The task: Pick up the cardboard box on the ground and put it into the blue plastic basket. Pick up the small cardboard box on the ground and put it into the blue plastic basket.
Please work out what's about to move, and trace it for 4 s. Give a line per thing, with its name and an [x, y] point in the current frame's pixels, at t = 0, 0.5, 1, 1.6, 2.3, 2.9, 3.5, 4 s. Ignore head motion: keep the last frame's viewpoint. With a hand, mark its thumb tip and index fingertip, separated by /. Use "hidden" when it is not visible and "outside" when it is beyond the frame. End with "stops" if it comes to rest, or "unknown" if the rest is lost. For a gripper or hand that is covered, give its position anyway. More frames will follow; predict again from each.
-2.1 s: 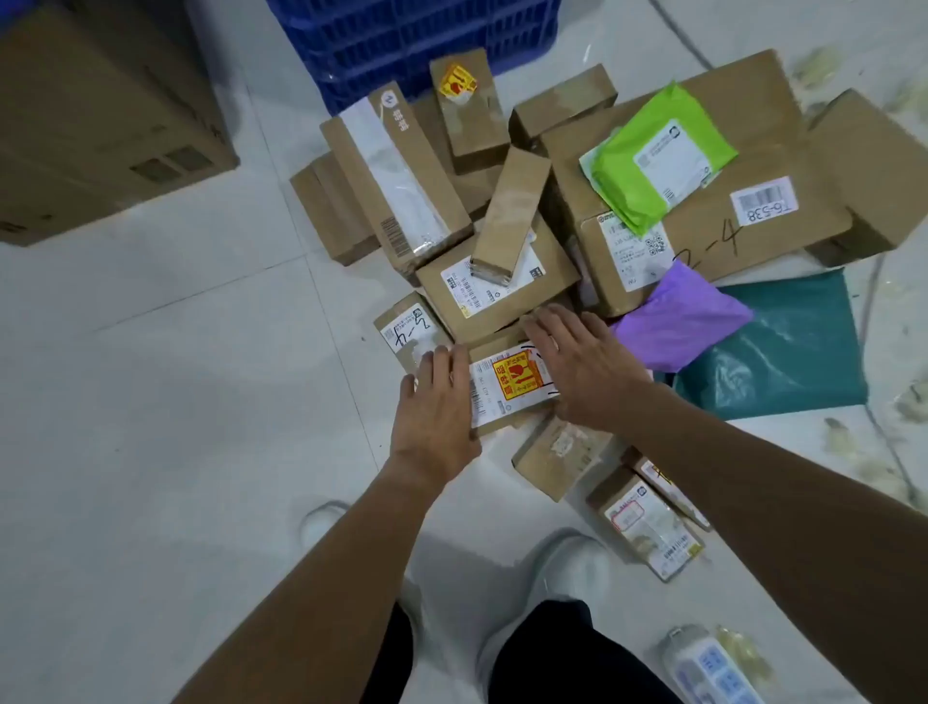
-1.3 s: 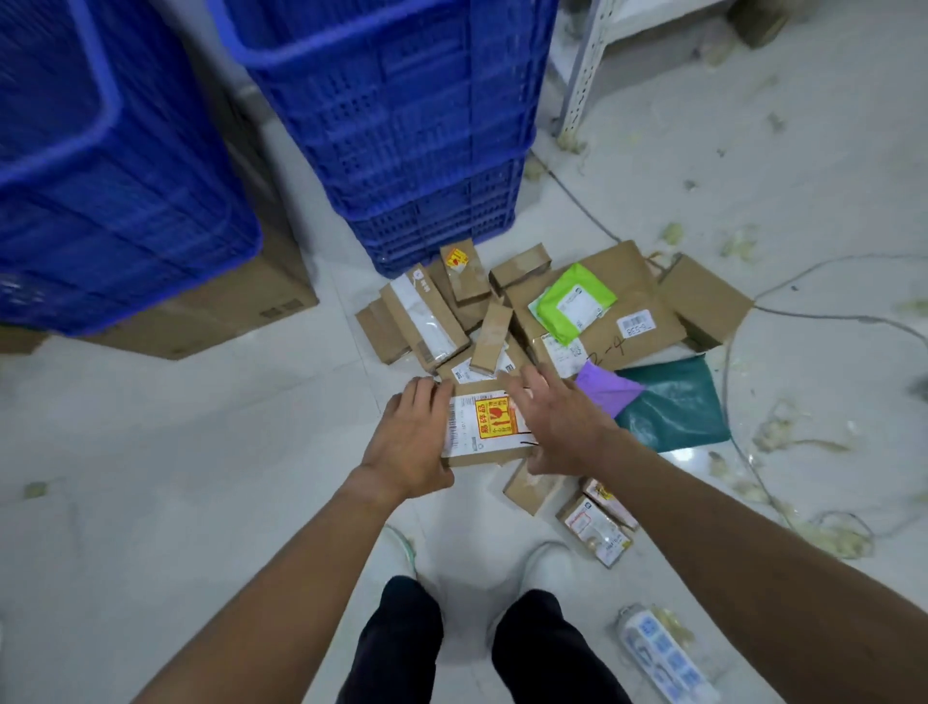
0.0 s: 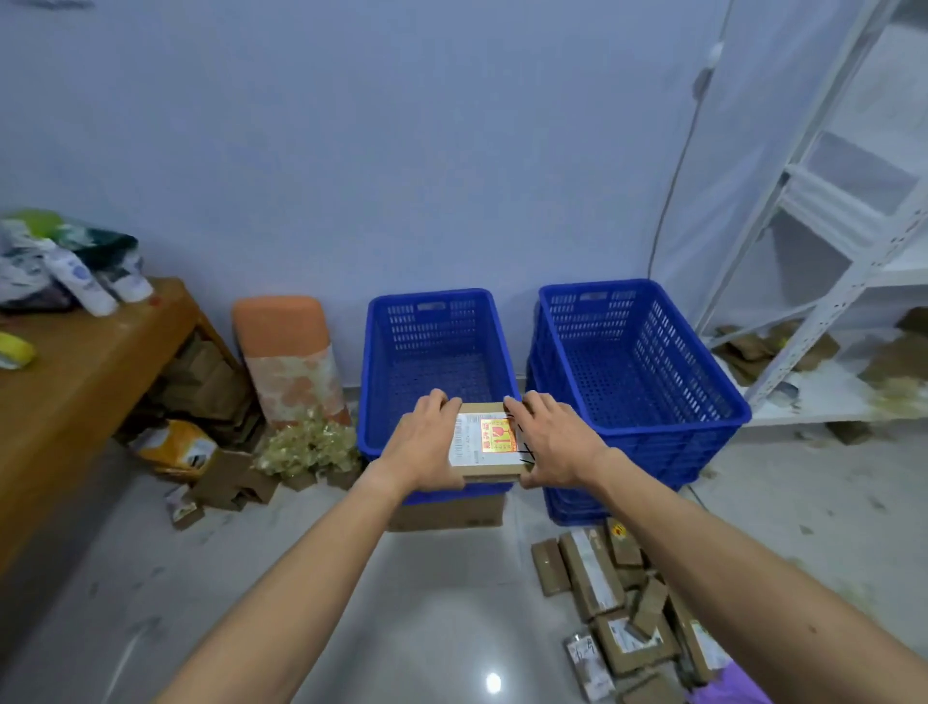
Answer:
flat cardboard box with yellow fragile sticker: [487, 438] [453, 378] [447, 362] [460, 431] [469, 459] [467, 437] stops
left hand: [475, 479]/[464, 404] [443, 412]/[430, 362] [440, 387]/[427, 350] [451, 452]/[444, 423] [457, 470]/[455, 446] [446, 386]/[435, 381] [479, 377]/[475, 370] [553, 468]/[551, 456]
right hand: [515, 480]/[507, 393] [473, 410]/[471, 352] [465, 383]/[458, 344] [478, 447]/[466, 410] [488, 464]/[479, 440] [475, 397]/[488, 394] [532, 403]/[558, 397] [626, 546]/[669, 559]

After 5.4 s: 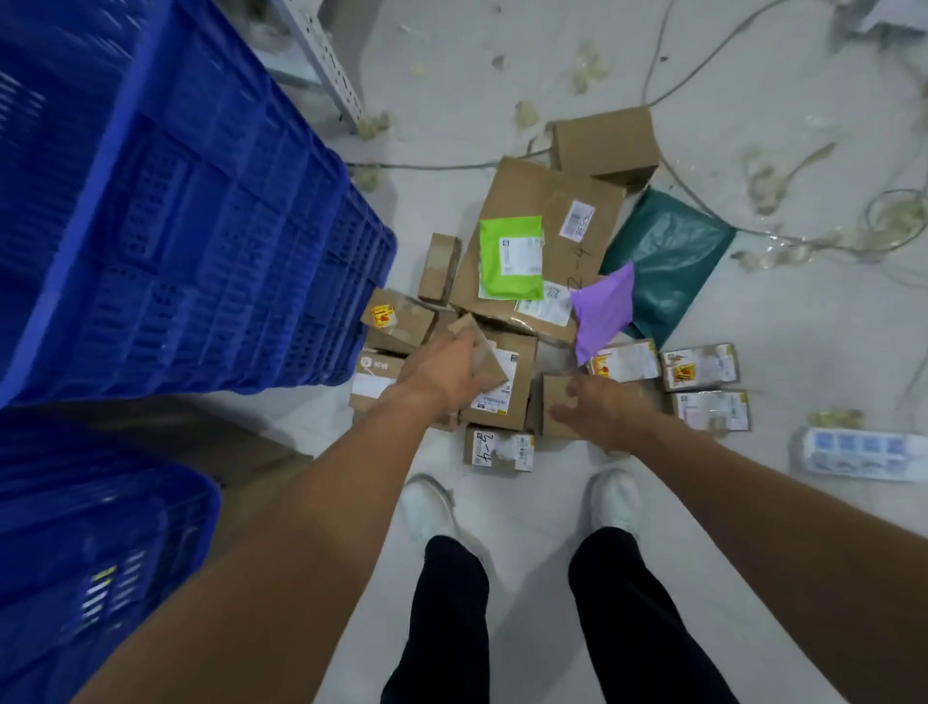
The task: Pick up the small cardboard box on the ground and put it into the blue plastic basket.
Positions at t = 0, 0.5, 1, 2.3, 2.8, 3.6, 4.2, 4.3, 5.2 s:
small slim cardboard box with white label: [480, 353] [481, 355] [474, 360] [477, 262] outside outside outside outside [208, 190]
left hand: [487, 372]/[473, 340] [475, 361]/[470, 309] [468, 370]/[460, 327] [457, 343]/[385, 171] outside unknown
right hand: [551, 405]/[571, 396] [482, 375]/[510, 365] [463, 378]/[495, 369] [511, 344]/[531, 200] unknown

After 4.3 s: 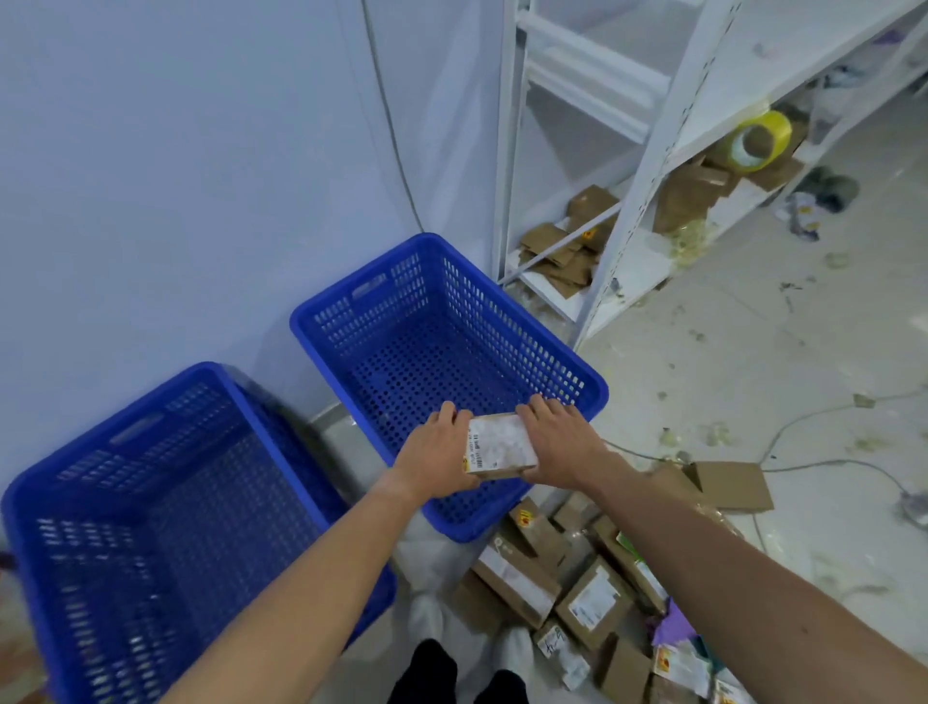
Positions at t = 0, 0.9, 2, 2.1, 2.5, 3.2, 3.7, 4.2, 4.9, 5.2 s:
small slim cardboard box with white label: [500, 444] [508, 421] [520, 446] [525, 453] [523, 445] [534, 438] [534, 438] hidden hidden hidden
left hand: [484, 481]/[469, 422] [491, 432]/[493, 403] [525, 468]/[498, 436] [521, 473]/[502, 440] [512, 463]/[502, 444] [500, 431]/[489, 416] [544, 549]/[537, 525] outside outside outside
right hand: [514, 474]/[518, 410] [523, 439]/[525, 400] [533, 434]/[520, 407] [536, 440]/[524, 409] [536, 437]/[539, 408] [593, 450]/[603, 427] [694, 663]/[716, 644] outside outside outside

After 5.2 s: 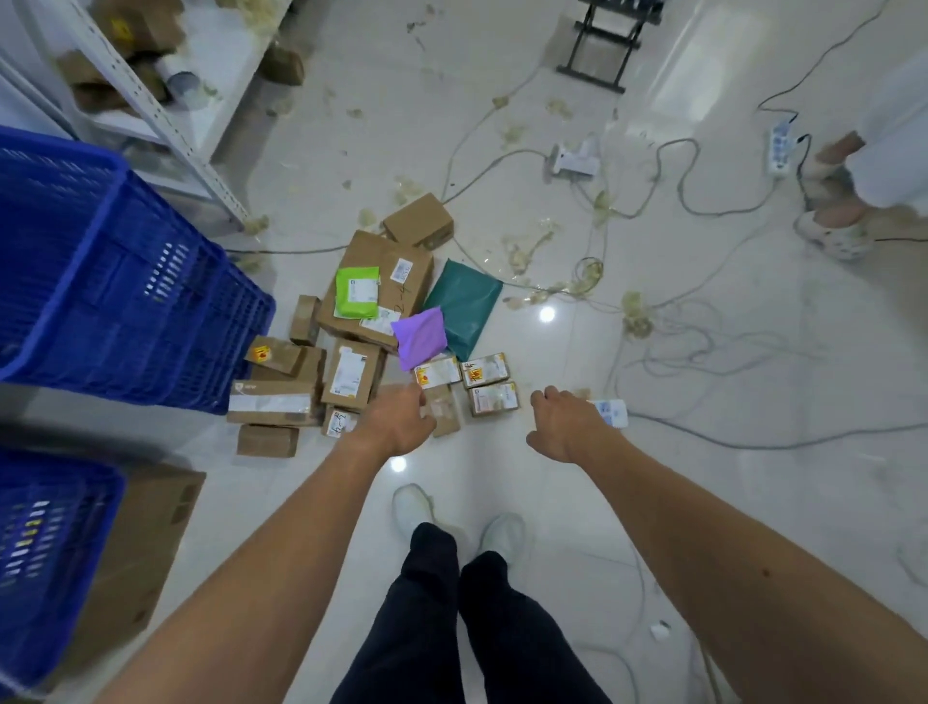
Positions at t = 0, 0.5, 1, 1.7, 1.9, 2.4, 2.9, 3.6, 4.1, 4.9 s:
small cardboard box with red-stamped white label: [493, 398] [493, 398] [493, 398] [495, 403] [499, 397] [495, 375] [397, 406] [140, 468] [8, 340] outside
left hand: [429, 413]/[420, 400] [472, 413]/[463, 398] [492, 413]/[483, 391] [482, 416]/[481, 385] [482, 410]/[480, 380] [499, 405]/[468, 359] [403, 459]/[351, 406] [112, 551]/[35, 488] [6, 398]/outside outside
right hand: [531, 428]/[540, 405] [538, 423]/[539, 400] [523, 416]/[521, 389] [512, 412]/[506, 386] [519, 407]/[512, 375] [533, 387]/[509, 335] [449, 427]/[401, 358] [184, 500]/[105, 434] [39, 355]/outside outside

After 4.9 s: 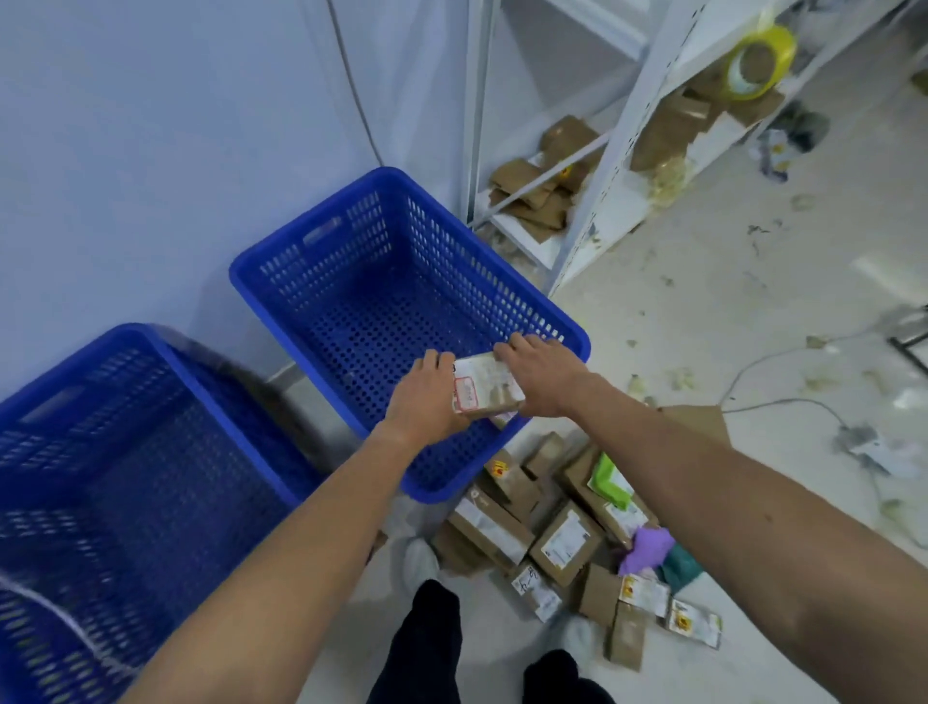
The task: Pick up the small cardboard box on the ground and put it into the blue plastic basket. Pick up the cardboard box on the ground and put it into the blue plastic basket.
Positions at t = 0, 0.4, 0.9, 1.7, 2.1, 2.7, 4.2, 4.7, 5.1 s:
small cardboard box with red-stamped white label: [486, 385] [489, 385] [504, 391] stops
cardboard box with white tape and orange patch: [490, 528] [490, 528] [490, 528] [490, 528] [490, 528] [490, 528] [493, 533] [508, 544] [563, 586]
left hand: [472, 420]/[449, 362] [475, 412]/[463, 372] [506, 416]/[483, 384] [483, 388]/[468, 371] [528, 404]/[508, 389] [584, 559]/[574, 539] [466, 532]/[494, 499] [485, 563]/[501, 505] [531, 623]/[537, 541]
right hand: [506, 410]/[497, 349] [514, 392]/[491, 349] [519, 384]/[505, 356] [527, 375]/[526, 358] [598, 419]/[598, 385] [666, 602]/[664, 559] [499, 576]/[523, 523] [526, 589]/[534, 522] [598, 647]/[595, 548]

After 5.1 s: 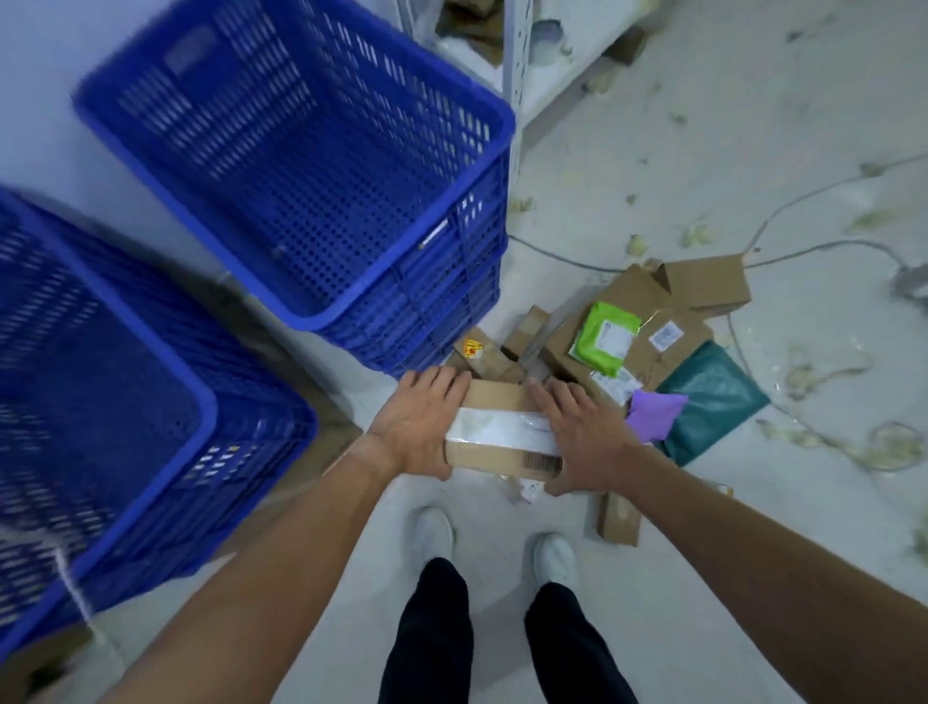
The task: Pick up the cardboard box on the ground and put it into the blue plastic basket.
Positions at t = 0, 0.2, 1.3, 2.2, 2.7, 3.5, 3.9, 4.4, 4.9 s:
cardboard box with white tape and orange patch: [500, 428] [503, 446] outside outside outside [124, 408] [133, 413] [134, 411] [165, 415]
left hand: [453, 469]/[462, 378] [447, 528]/[441, 390] outside outside outside [110, 445]/[59, 411] [100, 427]/[78, 431] [84, 444]/[67, 443] [129, 459]/[113, 455]
right hand: [538, 489]/[536, 378] [565, 535]/[543, 379] unknown

